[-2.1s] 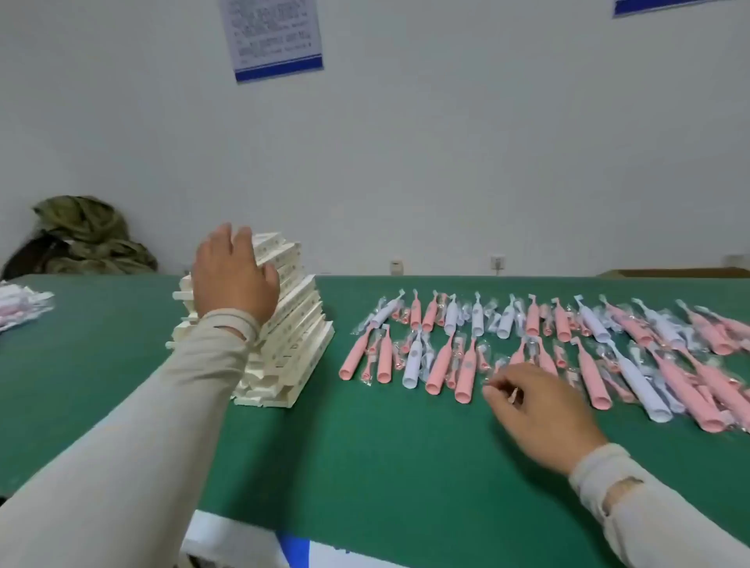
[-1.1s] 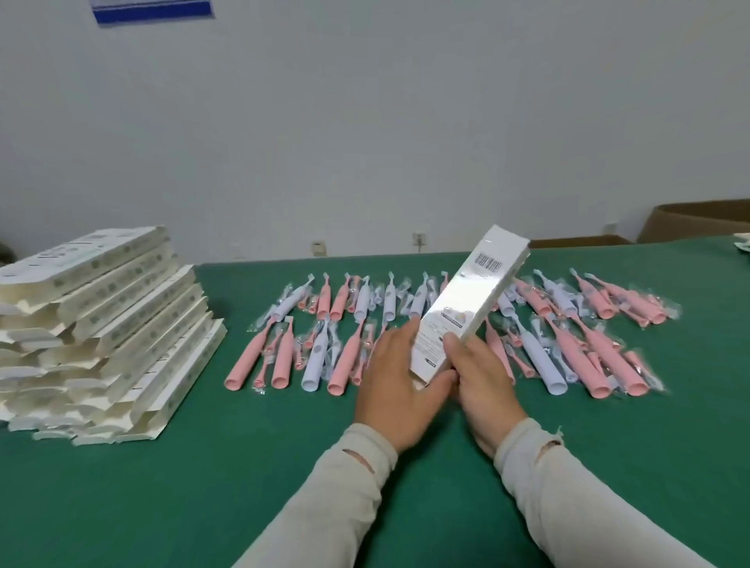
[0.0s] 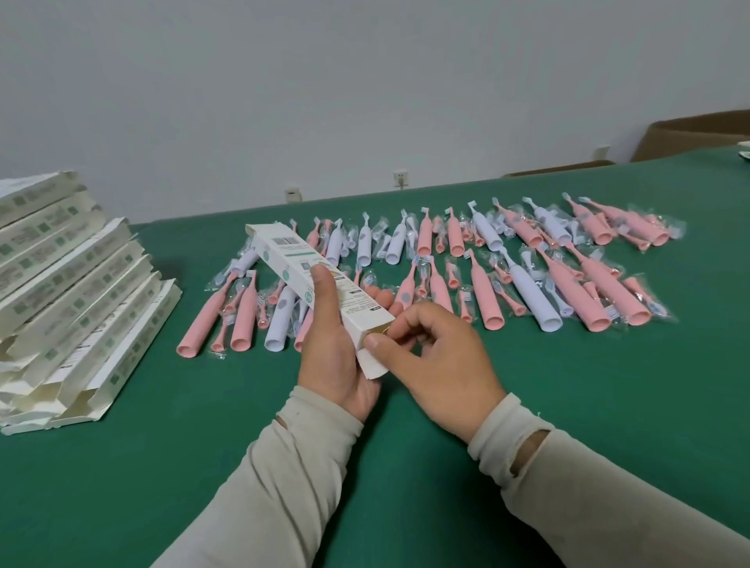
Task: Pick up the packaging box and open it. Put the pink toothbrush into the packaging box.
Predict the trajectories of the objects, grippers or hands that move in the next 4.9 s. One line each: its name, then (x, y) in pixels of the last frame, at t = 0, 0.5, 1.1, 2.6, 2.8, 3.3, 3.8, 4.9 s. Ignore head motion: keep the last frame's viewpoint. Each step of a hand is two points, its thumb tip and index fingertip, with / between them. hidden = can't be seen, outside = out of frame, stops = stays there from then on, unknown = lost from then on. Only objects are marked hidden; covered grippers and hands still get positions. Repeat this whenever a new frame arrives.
white Wisdent packaging box: (319, 293) (321, 311) (334, 292) (419, 295) (425, 298) (434, 304) (445, 316) (424, 288)
pink electric toothbrush: (612, 289) (612, 289) (612, 289) (612, 289) (612, 289) (612, 289) (612, 289) (650, 196)
left hand: (323, 273)/(377, 287) (308, 269)/(369, 292) (334, 267)/(378, 271) (402, 336)/(380, 286) (403, 341)/(385, 288) (408, 352)/(398, 293) (422, 359)/(408, 304) (388, 332)/(371, 282)
right hand: (369, 339)/(386, 338) (367, 361)/(367, 332) (379, 335)/(387, 330) (487, 285)/(474, 269) (495, 295)/(491, 271) (487, 316)/(493, 233) (488, 329)/(484, 239) (645, 224)/(663, 263)

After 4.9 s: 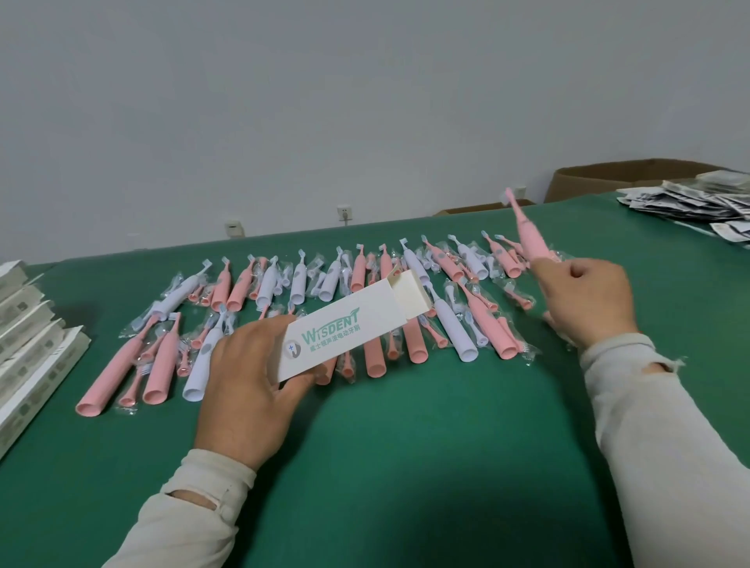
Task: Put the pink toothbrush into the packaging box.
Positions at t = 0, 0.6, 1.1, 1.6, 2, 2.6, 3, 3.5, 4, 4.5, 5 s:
white Wisdent packaging box: (348, 327) (346, 336) (349, 338) (346, 336) (345, 337) (348, 338) (354, 335) (352, 330) (357, 332) (350, 336) (363, 347)
pink electric toothbrush: (533, 240) (490, 288) (475, 299) (426, 302) (419, 320) hidden hidden hidden hidden hidden hidden
wrapped pink brush head: (557, 329) (557, 329) (557, 329) (557, 329) (557, 329) (557, 329) (557, 329) (557, 329) (556, 324) (430, 315) (443, 320)
left hand: (314, 372)/(295, 323) (323, 378)/(303, 329) (321, 379)/(306, 334) (320, 377)/(303, 331) (321, 378)/(300, 329) (328, 377)/(305, 326) (328, 380)/(300, 323) (328, 378)/(302, 323) (324, 376)/(305, 328) (320, 375)/(302, 324) (328, 385)/(316, 330)
right hand: (533, 263)/(549, 297) (442, 318)/(444, 294) (454, 296)/(430, 304) (466, 291)/(464, 292) (437, 305)/(433, 295) (418, 323)/(404, 316) (426, 329)/(406, 325) (417, 333)/(404, 324) (561, 336)/(576, 345) (443, 322)/(426, 324) (435, 320)/(427, 314)

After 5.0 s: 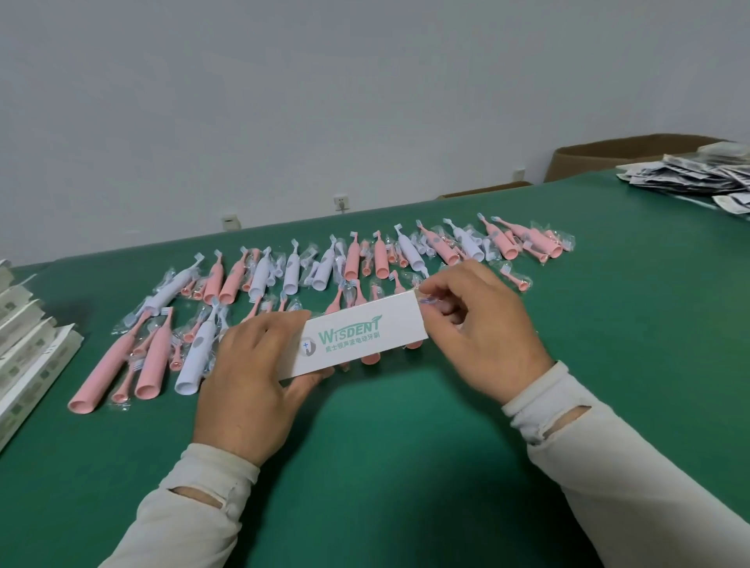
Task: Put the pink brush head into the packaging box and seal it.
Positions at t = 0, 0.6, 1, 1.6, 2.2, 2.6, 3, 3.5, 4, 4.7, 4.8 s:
white Wisdent packaging box: (354, 334) (351, 322) (348, 320) (341, 322) (347, 328) (344, 328) (350, 321) (342, 325) (345, 286) (332, 296) (333, 296)
wrapped pink brush head: (514, 276) (514, 276) (538, 291) (434, 280) hidden hidden hidden hidden hidden hidden hidden
left hand: (319, 373)/(305, 318) (311, 365)/(293, 315) (312, 363)/(292, 317) (312, 365)/(292, 315) (319, 370)/(301, 317) (317, 368)/(297, 314) (327, 366)/(302, 315) (321, 368)/(299, 314) (316, 330)/(296, 275) (299, 338)/(277, 288) (300, 338)/(276, 287)
right hand: (426, 303)/(418, 297) (526, 267)/(510, 252) (554, 301)/(554, 305) (428, 280)/(451, 256) (385, 325)/(361, 324) (420, 324)/(405, 259) (382, 336)/(404, 254) (423, 305)/(411, 262) (417, 268)/(402, 251) (400, 290)/(401, 249) (401, 287)/(400, 256)

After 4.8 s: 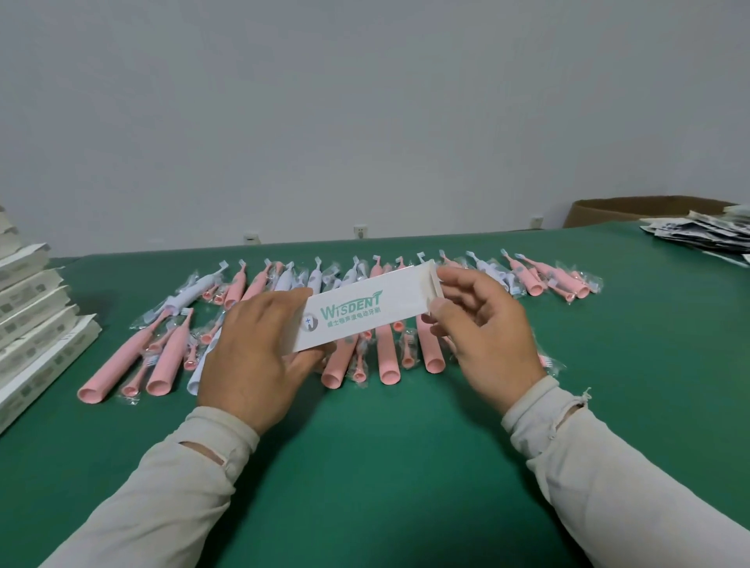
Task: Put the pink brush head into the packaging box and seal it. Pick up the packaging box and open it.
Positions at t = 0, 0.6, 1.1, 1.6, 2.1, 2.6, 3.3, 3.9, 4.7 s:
white Wisdent packaging box: (362, 306) (365, 310) (365, 312) (361, 309) (402, 299) (670, 293) outside hidden hidden
left hand: (322, 347)/(304, 293) (326, 347)/(306, 293) (326, 345)/(306, 294) (322, 343)/(303, 289) (355, 356)/(341, 294) (406, 379)/(396, 323) (401, 385)/(406, 355) (297, 367)/(299, 350) outside
right hand: (434, 302)/(435, 271) (433, 298)/(433, 289) (437, 298)/(433, 285) (436, 297)/(426, 278) (430, 296)/(428, 292) (596, 298)/(601, 305) (730, 346)/outside (329, 363)/(331, 371) (333, 380)/(334, 394)

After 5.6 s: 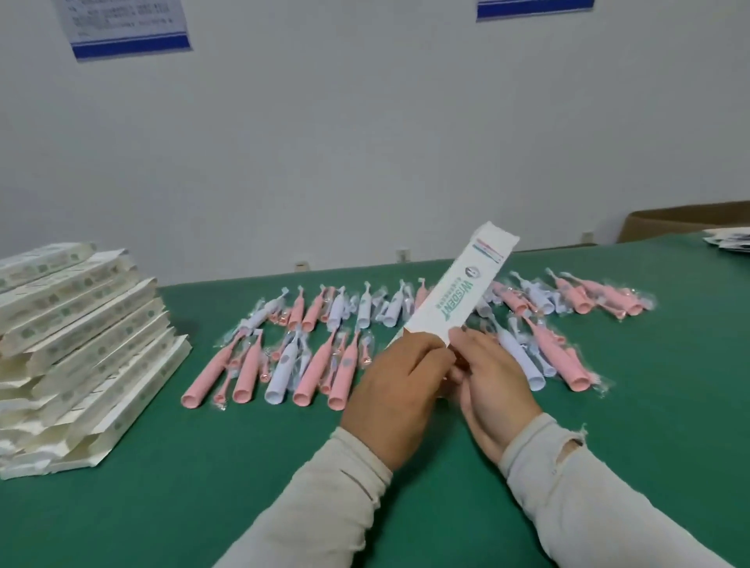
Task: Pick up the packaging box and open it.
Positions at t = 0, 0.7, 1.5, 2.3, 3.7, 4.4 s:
white Wisdent packaging box: (457, 293) (331, 346) (324, 344) (327, 348) (408, 340) (408, 347)
left hand: (435, 371)/(443, 358) (333, 315)/(372, 331) (343, 322)/(353, 317) (337, 320)/(360, 327) (387, 377)/(364, 339) (388, 378)/(371, 338)
right hand: (450, 329)/(431, 325) (395, 370)/(396, 391) (378, 395)/(389, 402) (383, 385)/(378, 382) (471, 331)/(460, 327) (490, 320)/(475, 319)

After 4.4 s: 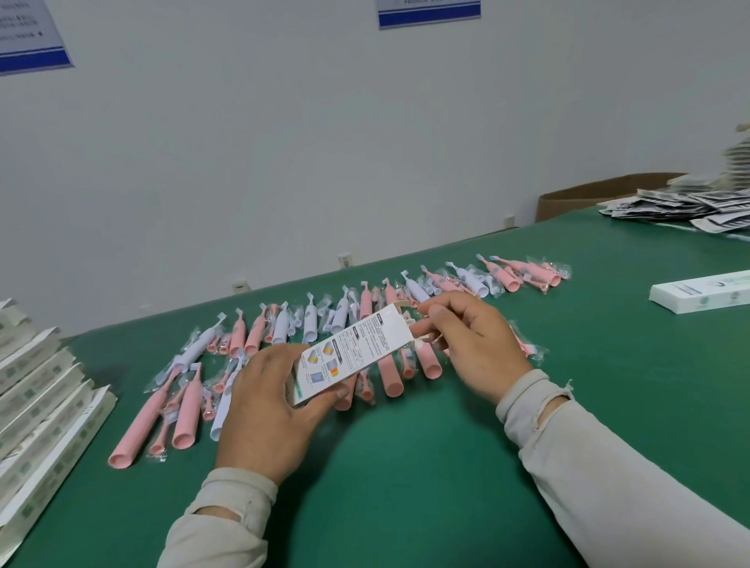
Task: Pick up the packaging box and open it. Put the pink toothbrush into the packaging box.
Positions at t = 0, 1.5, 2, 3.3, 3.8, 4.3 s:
pink electric toothbrush: (517, 341) (487, 322) (523, 341) (412, 320) (423, 332) (423, 335)
left hand: (340, 387)/(316, 350) (329, 385)/(294, 355) (334, 387)/(300, 356) (327, 386)/(298, 352) (334, 391)/(308, 351) (338, 393)/(308, 350)
right hand: (430, 311)/(415, 312) (490, 326)/(492, 322) (510, 329)/(536, 326) (442, 314)/(447, 311) (433, 321)/(430, 314) (427, 339)/(417, 325)

